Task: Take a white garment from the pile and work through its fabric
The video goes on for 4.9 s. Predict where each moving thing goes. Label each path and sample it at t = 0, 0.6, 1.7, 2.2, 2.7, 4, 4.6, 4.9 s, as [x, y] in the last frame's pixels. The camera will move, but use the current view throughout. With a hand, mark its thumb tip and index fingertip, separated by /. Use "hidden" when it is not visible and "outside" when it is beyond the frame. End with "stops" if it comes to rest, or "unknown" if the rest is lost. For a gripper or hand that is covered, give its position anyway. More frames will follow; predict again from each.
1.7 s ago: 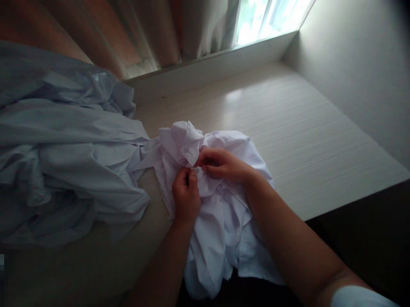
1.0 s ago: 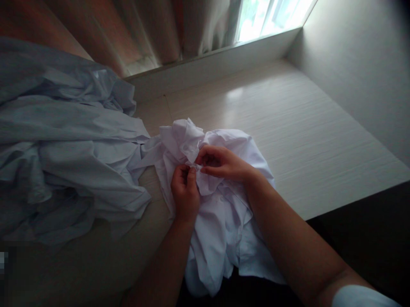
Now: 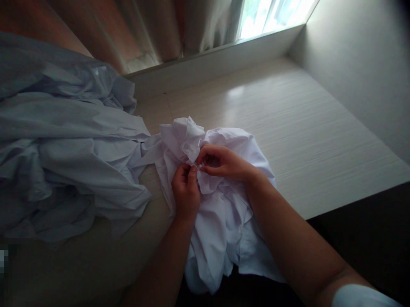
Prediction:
left hand: [195, 167]/[196, 170] [195, 166]/[195, 169] [198, 166]/[197, 169] [196, 166]/[198, 170] [196, 166]/[198, 168] [191, 165]/[197, 168] [187, 165]/[193, 165] [186, 165]/[191, 170]
right hand: [202, 171]/[200, 167] [204, 172]/[200, 168] [204, 171]/[202, 167] [202, 169]/[202, 166] [205, 169]/[203, 166] [201, 168]/[206, 170] [201, 170]/[206, 171] [202, 164]/[209, 166]

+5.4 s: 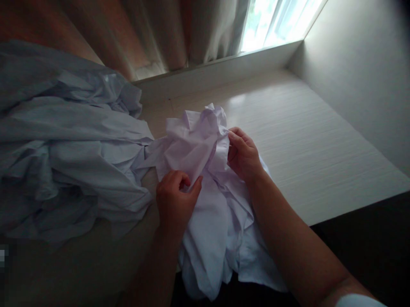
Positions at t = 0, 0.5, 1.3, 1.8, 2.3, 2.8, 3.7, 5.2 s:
left hand: [198, 178]/[189, 183] [188, 169]/[192, 170] [192, 167]/[195, 168] [198, 168]/[193, 162] [200, 169]/[196, 164] [190, 167]/[191, 165] [190, 164]/[193, 162] [192, 165]/[190, 161]
right hand: [228, 133]/[228, 139] [208, 172]/[209, 150] [203, 159]/[203, 162] [203, 158]/[210, 155] [200, 160]/[211, 159] [187, 179]/[194, 174] [196, 166]/[195, 168] [197, 165]/[196, 164]

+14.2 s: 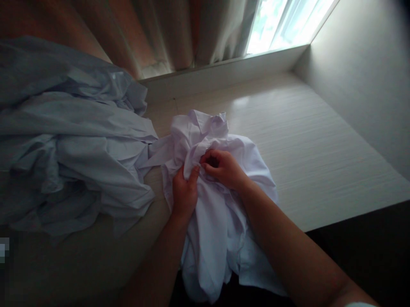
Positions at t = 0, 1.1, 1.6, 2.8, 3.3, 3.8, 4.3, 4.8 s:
left hand: [199, 165]/[197, 161] [199, 166]/[198, 161] [190, 164]/[191, 161] [189, 165]/[191, 162] [197, 167]/[193, 169] [201, 177]/[205, 174] [208, 175]/[208, 177] [212, 182]/[210, 183]
right hand: [204, 167]/[202, 166] [204, 168]/[202, 167] [201, 167]/[203, 168] [199, 164]/[199, 163] [208, 151]/[212, 156] [213, 146]/[222, 149] [234, 193]/[234, 193] [232, 193]/[232, 190]

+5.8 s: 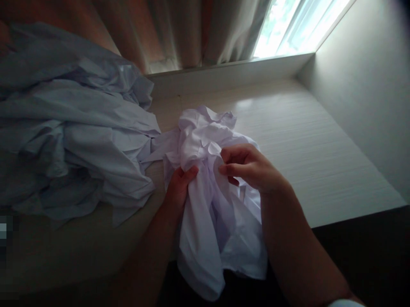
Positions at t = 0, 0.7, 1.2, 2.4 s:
right hand: [217, 171]/[230, 172] [205, 166]/[208, 168] [204, 173]/[208, 170] [205, 170]/[209, 173]

